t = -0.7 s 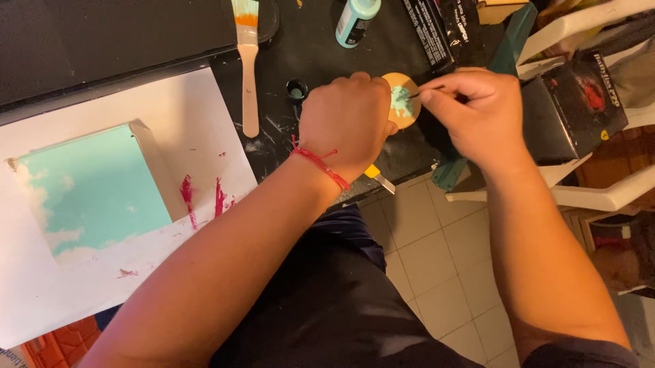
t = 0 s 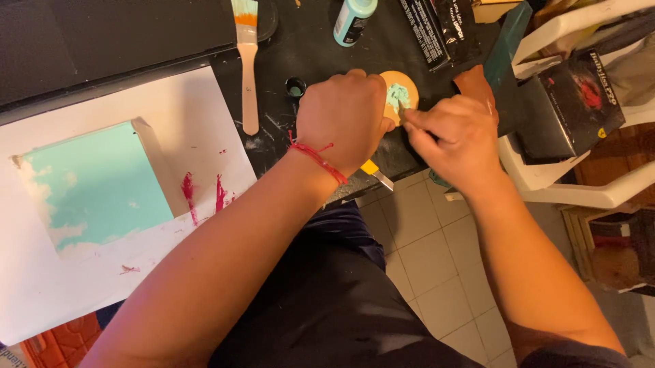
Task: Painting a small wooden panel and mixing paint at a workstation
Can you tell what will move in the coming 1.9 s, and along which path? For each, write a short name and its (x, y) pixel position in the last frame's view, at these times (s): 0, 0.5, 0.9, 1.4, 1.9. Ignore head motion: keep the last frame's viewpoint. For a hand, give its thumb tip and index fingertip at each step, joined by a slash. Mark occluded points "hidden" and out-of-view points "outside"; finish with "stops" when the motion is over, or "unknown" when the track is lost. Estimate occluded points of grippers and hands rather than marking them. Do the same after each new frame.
left hand: (391, 126)/(369, 108) (391, 126)/(370, 108) (384, 133)/(359, 113) (381, 126)/(360, 114) (374, 196)/(354, 164)
right hand: (409, 118)/(405, 116) (412, 116)/(409, 114) (421, 114)/(419, 125) (421, 116)/(436, 135) (428, 113)/(447, 133)

